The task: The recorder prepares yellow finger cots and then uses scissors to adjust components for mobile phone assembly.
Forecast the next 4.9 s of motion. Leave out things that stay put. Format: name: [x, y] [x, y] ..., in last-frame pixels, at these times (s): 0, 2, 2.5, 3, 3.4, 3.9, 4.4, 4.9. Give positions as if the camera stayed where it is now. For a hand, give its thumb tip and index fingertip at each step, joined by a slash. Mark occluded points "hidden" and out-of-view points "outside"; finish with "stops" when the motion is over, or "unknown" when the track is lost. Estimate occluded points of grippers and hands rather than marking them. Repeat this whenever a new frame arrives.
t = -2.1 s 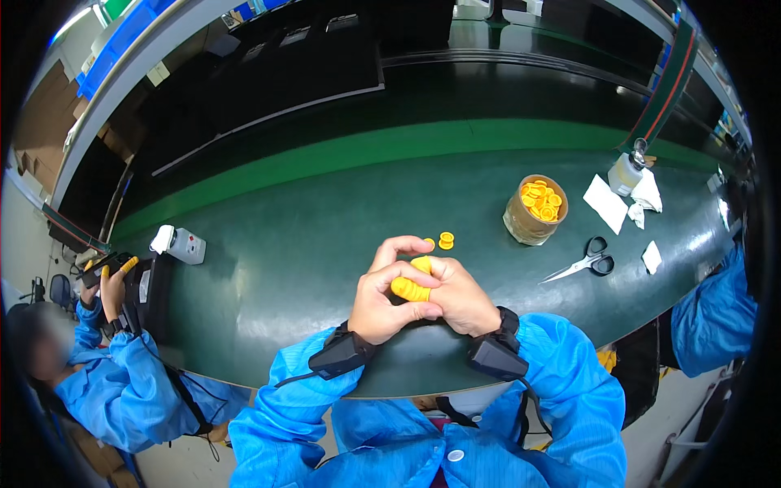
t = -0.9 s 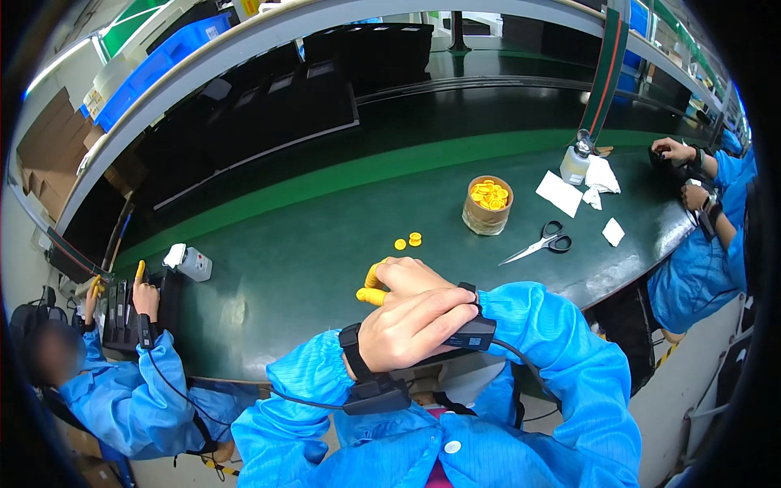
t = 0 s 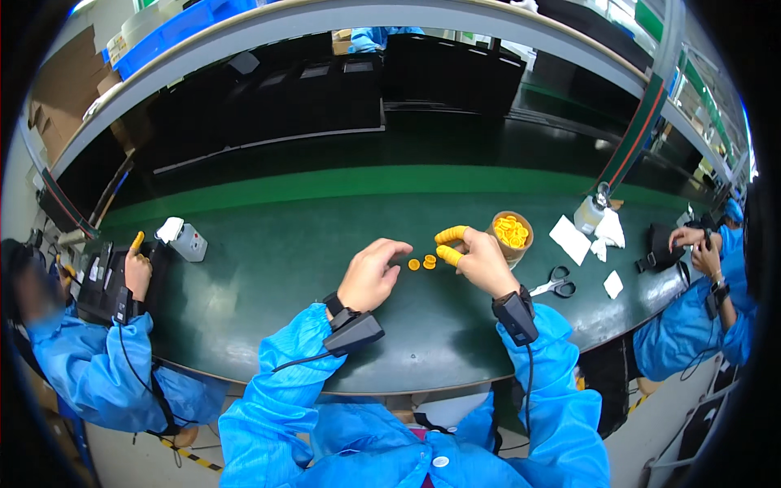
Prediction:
yellow finger cot: [414, 264] [416, 276] [415, 275] [412, 279] [413, 276] [418, 274] [441, 262] [432, 280]
left hand: [398, 269]/[407, 249] [404, 279]/[412, 275] [404, 278]/[407, 276] [404, 278]/[414, 279] [404, 276]/[417, 278] [410, 275]/[432, 273] [373, 273]/[447, 266] [366, 289]/[446, 279]
right hand: [442, 250]/[444, 241] [416, 286]/[414, 261] [415, 287]/[415, 264] [413, 285]/[410, 265] [419, 286]/[414, 259] [419, 291]/[414, 268] [418, 277]/[399, 249] [409, 305]/[391, 265]

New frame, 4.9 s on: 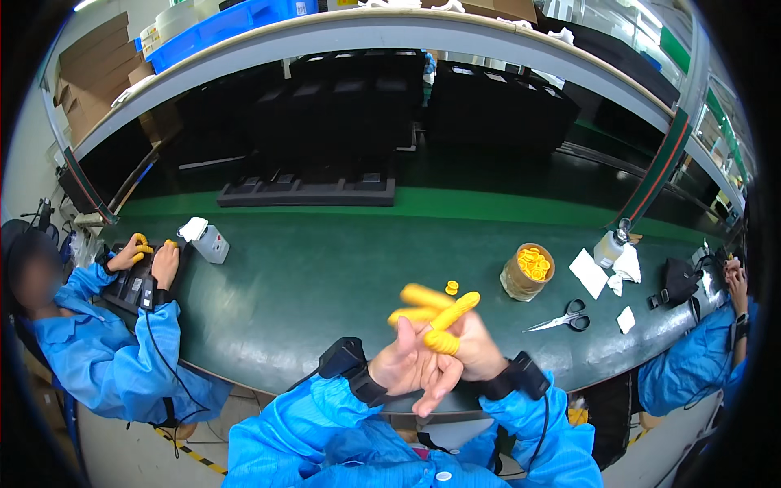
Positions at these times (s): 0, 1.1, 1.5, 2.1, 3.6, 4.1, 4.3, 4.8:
yellow finger cot: [453, 285] [435, 297] [433, 299] [431, 298] [434, 301] [461, 289] [450, 303] [441, 322]
left hand: [393, 315]/[469, 309] [420, 294]/[426, 278] [420, 297]/[429, 279] [423, 296]/[426, 279] [424, 300]/[427, 281] [364, 326]/[424, 270] [365, 354]/[421, 286] [357, 370]/[412, 309]
right hand: [433, 333]/[416, 291] [439, 306]/[432, 271] [433, 308]/[438, 265] [434, 310]/[435, 282] [434, 312]/[433, 291] [465, 291]/[450, 259] [442, 316]/[424, 285] [408, 355]/[390, 314]

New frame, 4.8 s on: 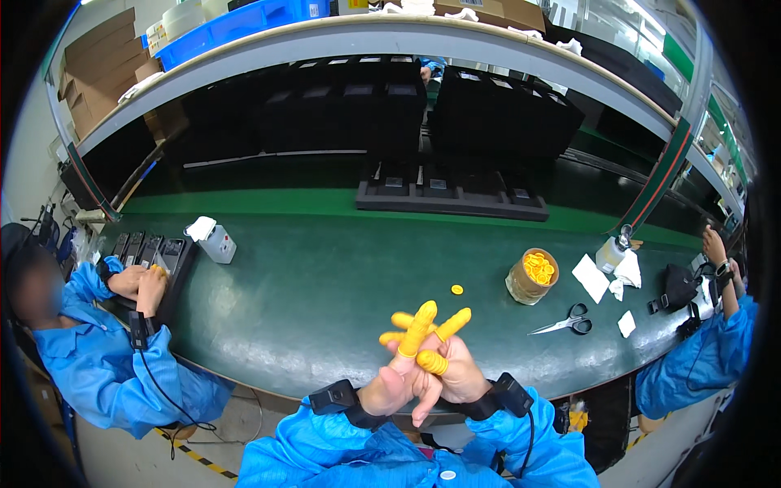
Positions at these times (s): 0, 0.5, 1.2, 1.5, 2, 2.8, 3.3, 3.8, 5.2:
yellow finger cot: [456, 289] [456, 289] [434, 303] [434, 309] [432, 318] [433, 318] [432, 328] [435, 325] [450, 330]
left hand: [373, 370]/[424, 310] [364, 360]/[418, 314] [414, 320]/[408, 289] [421, 312]/[416, 281] [420, 313]/[424, 284] [421, 320]/[415, 288] [422, 327]/[416, 293] [426, 327]/[422, 295] [436, 331]/[431, 291]
right hand: [421, 356]/[401, 316] [418, 353]/[400, 310] [442, 299]/[437, 287] [438, 311]/[437, 291] [435, 326]/[429, 303] [436, 329]/[435, 301] [441, 332]/[429, 316] [436, 336]/[438, 299] [436, 342]/[430, 317]

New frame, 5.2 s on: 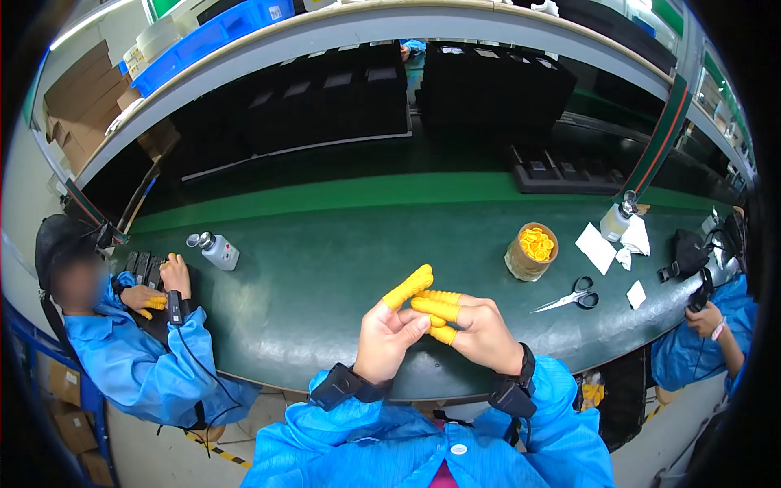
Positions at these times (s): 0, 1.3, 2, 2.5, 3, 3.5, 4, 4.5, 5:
yellow finger cot: [436, 320] [431, 322] [434, 333] [442, 342] [448, 348] [453, 345] [481, 322] [472, 306] [466, 299]
left hand: [428, 319]/[421, 279] [418, 327]/[440, 277] [429, 338]/[442, 283] [440, 348]/[451, 286] [439, 354]/[458, 296] [445, 350]/[458, 292] [353, 329]/[417, 266] [389, 413]/[416, 294] [374, 397]/[409, 287]
right hand: [429, 330]/[420, 305] [432, 338]/[438, 304] [439, 346]/[439, 313] [448, 352]/[445, 327] [452, 356]/[455, 332] [465, 348]/[454, 329] [478, 336]/[453, 311] [448, 330]/[423, 314] [456, 320]/[423, 305]

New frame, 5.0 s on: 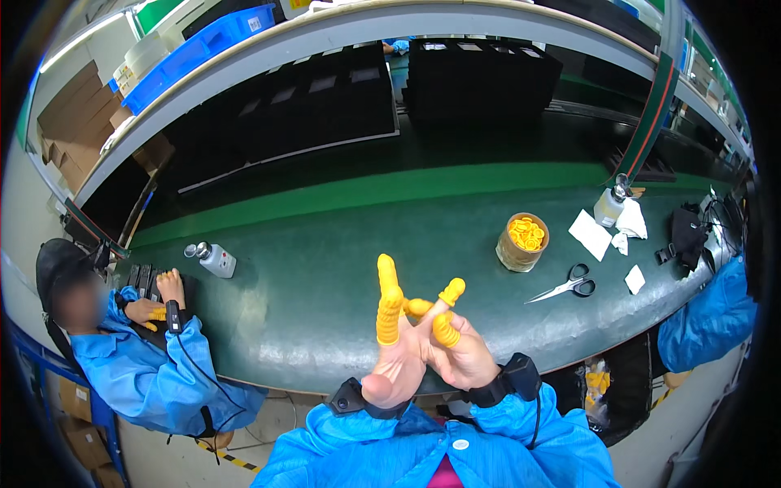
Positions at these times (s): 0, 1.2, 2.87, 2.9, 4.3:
yellow finger cot: [451, 292] [457, 301] [457, 310] stops
left hand: [360, 390]/[391, 282] [331, 346]/[379, 267] [394, 413]/[436, 314] [395, 415]/[438, 317] [364, 360]/[433, 290]
right hand: [446, 313]/[413, 299] [466, 320]/[439, 286] [428, 332]/[424, 293] [431, 328]/[428, 287] [452, 333]/[449, 279]

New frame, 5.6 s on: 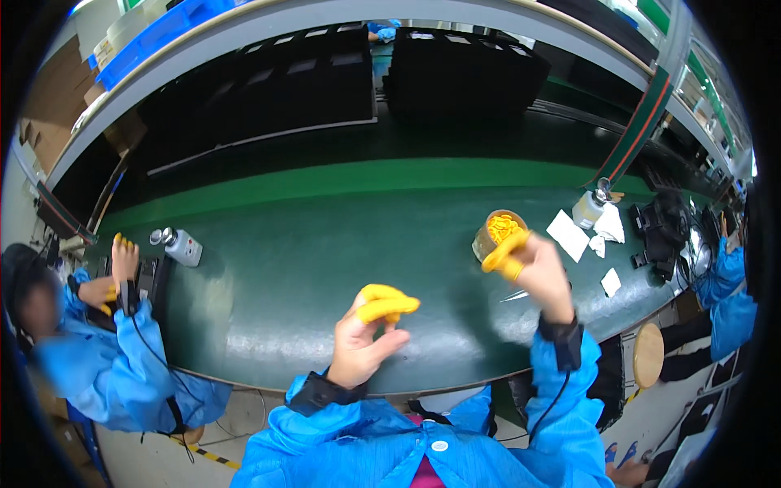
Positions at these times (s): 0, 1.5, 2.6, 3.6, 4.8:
left hand: [411, 340]/[409, 306] [415, 335]/[405, 314] [416, 327]/[414, 287] [415, 328]/[405, 274] [401, 313]/[407, 290]
right hand: [493, 260]/[494, 247] [425, 329]/[425, 304] [498, 364]/[426, 314] [465, 314]/[453, 280] [498, 247]/[490, 246]

